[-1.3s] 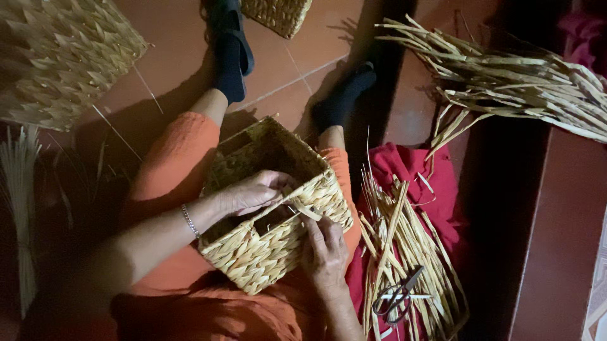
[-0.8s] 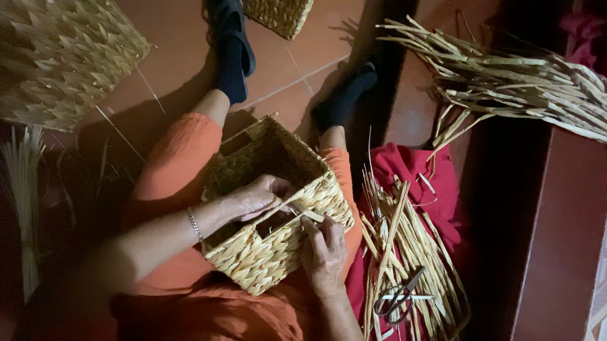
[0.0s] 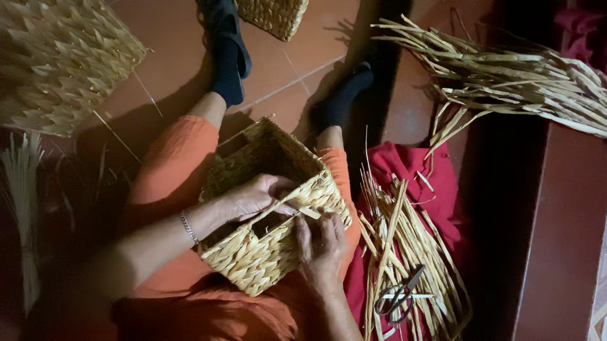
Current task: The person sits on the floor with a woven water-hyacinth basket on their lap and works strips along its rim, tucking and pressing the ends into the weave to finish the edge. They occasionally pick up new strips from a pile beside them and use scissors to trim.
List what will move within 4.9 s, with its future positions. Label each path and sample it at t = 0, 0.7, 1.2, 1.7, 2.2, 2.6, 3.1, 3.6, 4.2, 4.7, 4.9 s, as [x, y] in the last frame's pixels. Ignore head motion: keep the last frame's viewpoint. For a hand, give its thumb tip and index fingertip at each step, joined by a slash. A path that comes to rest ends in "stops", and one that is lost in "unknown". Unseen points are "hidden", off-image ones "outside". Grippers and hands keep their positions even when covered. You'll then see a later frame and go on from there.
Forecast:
flat water-hyacinth weaving strip: [305, 210] [296, 215] [293, 239] [291, 249] [311, 251] [288, 175] [284, 262] [268, 194] [275, 191] [269, 174] [269, 180]
left hand: [293, 213]/[302, 194] [288, 229]/[286, 217] [289, 225]/[282, 218] [289, 223]/[281, 216] [290, 229]/[289, 206] [291, 203]/[275, 205] [273, 213]/[283, 213] [274, 204]/[283, 208] [286, 192]/[291, 190] [274, 176]/[279, 177] [275, 179]/[268, 145]
right hand: [303, 223]/[310, 215] [300, 223]/[302, 234] [292, 269]/[295, 286] [288, 289]/[291, 306] [334, 305]/[323, 305] [323, 246]/[312, 245] [297, 227]/[298, 212] [294, 214]/[295, 204] [304, 231]/[308, 214] [293, 234]/[293, 221] [294, 238]/[293, 219]

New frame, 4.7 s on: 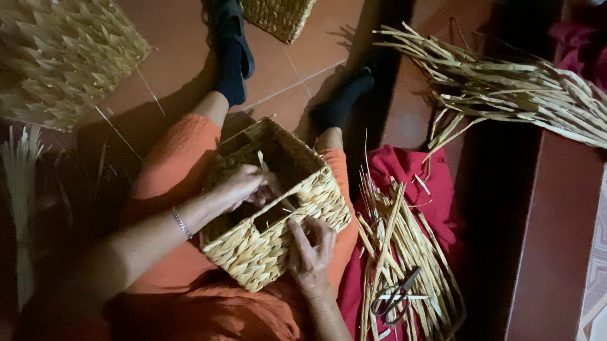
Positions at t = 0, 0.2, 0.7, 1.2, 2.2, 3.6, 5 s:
flat water-hyacinth weaving strip: [268, 174] [269, 179] [279, 193] [284, 200] [285, 204] [306, 243] [284, 187]
left hand: [274, 176]/[278, 177] [274, 179]/[268, 145] [267, 188]/[273, 189] [278, 202]/[278, 197] [289, 220]/[289, 208] [276, 237]/[278, 197] [269, 235]/[279, 220]
right hand: [292, 233]/[292, 220] [293, 237]/[292, 218] [292, 237]/[292, 218] [291, 238]/[294, 218] [294, 236]/[294, 219] [325, 274]/[328, 277] [293, 210]/[299, 207]

